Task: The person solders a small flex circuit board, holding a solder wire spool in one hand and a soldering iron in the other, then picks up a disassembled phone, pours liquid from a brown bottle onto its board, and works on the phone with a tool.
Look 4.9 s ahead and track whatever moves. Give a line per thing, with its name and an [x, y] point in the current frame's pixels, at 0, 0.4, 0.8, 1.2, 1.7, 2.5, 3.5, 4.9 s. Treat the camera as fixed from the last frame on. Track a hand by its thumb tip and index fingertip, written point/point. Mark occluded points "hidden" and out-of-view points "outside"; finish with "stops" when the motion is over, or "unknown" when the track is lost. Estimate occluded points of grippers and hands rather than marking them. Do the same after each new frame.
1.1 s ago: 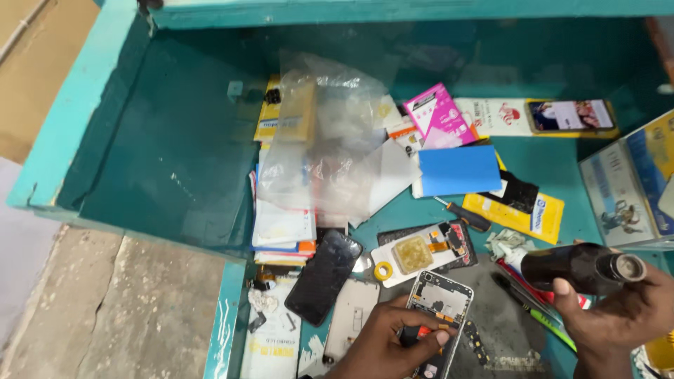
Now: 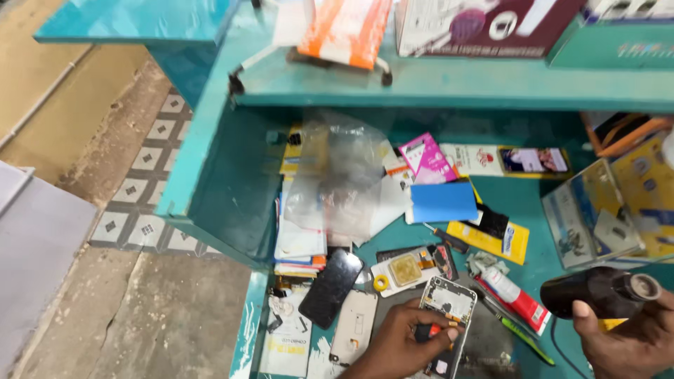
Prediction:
disassembled white phone: [442, 333] [430, 378] outside [421, 378] [425, 371] [451, 372] outside outside
brown bottle: [598, 293] [557, 360] [552, 373] [552, 366] [553, 357] [552, 338] [538, 332] [533, 342]
left hand: [455, 334]/[455, 328] [438, 378]/[443, 370] outside/[438, 378] outside/[432, 375] [434, 373]/[439, 364] [463, 377]/[464, 365] outside outside
right hand: [578, 303]/[629, 291] [555, 372]/[574, 348] outside/[563, 360] [567, 378]/[556, 349] [516, 352]/[561, 343] [534, 346]/[564, 325] [545, 362]/[521, 342] [534, 369]/[509, 350]

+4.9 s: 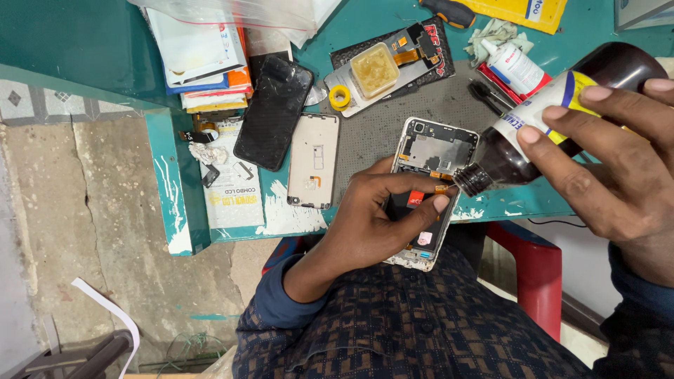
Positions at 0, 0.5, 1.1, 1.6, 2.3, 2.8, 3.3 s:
disassembled white phone: [430, 194] [429, 194] [407, 200] [399, 200] [409, 195] [420, 191] [423, 195]
brown bottle: [566, 116] [563, 120] outside [601, 39] stops
green and black toothbrush: [489, 101] [489, 101] [489, 101] [489, 101] [514, 114] [510, 185] [499, 186]
left hand: [443, 206]/[449, 188] [443, 208]/[448, 190] [421, 207]/[429, 196] [413, 205]/[421, 193] [422, 203]/[428, 191] [432, 202]/[438, 190] [424, 213]/[433, 190]
right hand: [552, 156]/[521, 136] [556, 156]/[520, 138] [648, 91]/[672, 69] [599, 59]/[669, 42] [515, 128]/[511, 118] [478, 180]/[496, 193] [439, 197]/[478, 203]

